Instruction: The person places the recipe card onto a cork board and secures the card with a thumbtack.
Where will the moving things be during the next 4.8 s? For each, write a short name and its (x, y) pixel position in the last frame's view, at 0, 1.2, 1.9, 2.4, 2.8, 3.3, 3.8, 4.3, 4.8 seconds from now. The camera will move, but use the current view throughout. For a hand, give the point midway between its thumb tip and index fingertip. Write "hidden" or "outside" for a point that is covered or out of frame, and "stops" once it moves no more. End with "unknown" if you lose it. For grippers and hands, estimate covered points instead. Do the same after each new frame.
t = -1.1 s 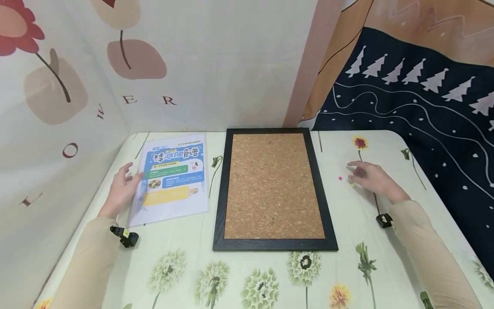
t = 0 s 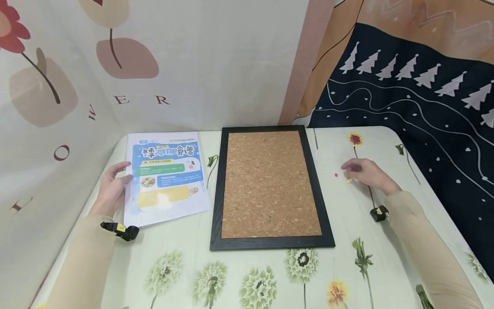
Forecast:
laminated recipe card: (165, 176) (157, 167) (178, 167) (192, 173) (205, 175) (226, 175) (244, 176) (262, 175) (267, 178)
white thumbtack: (345, 173) (342, 170) (339, 166) (336, 162) (331, 155) (322, 149) (312, 143) (302, 139) (298, 139)
left hand: (124, 168) (110, 158) (133, 160) (150, 165) (164, 167) (186, 166) (205, 165) (223, 166) (225, 169)
right hand: (337, 171) (335, 167) (333, 164) (331, 160) (325, 153) (316, 148) (307, 142) (297, 138) (292, 138)

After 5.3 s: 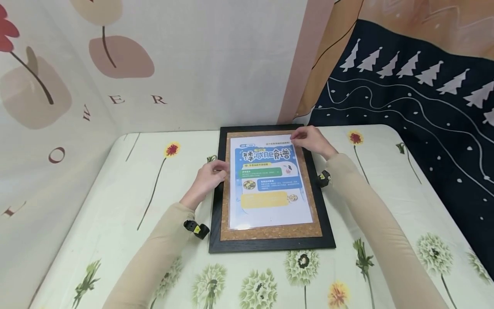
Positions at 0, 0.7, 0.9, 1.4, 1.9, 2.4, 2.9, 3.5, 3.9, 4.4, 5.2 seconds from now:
white thumbtack: (291, 140) (282, 141) (277, 141) (267, 136) (261, 134) (260, 135) stops
left hand: (220, 169) (230, 167) stops
right hand: (285, 140) (275, 141) (271, 141) (260, 136) (255, 133) (253, 135) stops

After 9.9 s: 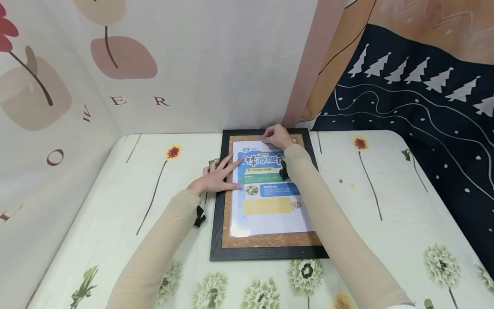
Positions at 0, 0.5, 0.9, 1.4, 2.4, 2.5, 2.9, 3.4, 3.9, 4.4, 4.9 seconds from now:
right hand: (256, 140) (256, 141) (256, 140) (256, 140) (258, 137) (260, 138) (268, 147) (282, 155) (302, 161) (321, 166) (335, 173)

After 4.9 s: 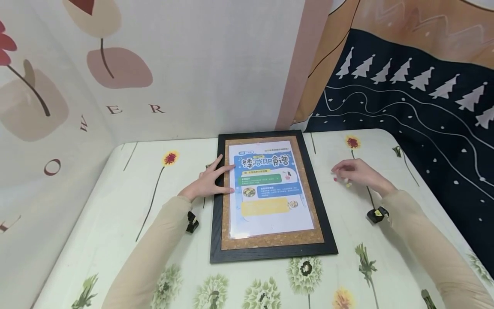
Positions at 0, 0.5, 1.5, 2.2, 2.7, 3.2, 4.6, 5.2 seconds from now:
pink thumbtack: (335, 179) (335, 179) (324, 171) (317, 161) (306, 155) (292, 153) (257, 163) (245, 168)
right hand: (329, 172) (331, 178) (320, 170) (311, 160) (299, 153) (285, 152) (247, 163) (236, 168)

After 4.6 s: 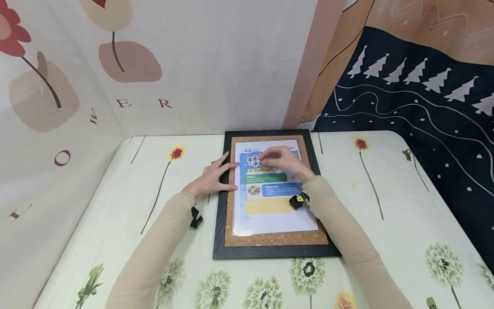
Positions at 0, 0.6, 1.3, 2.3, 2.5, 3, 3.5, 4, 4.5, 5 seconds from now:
pink thumbtack: (262, 161) (250, 166) (242, 176) (238, 179) stops
right hand: (253, 161) (242, 165) (233, 178) stops

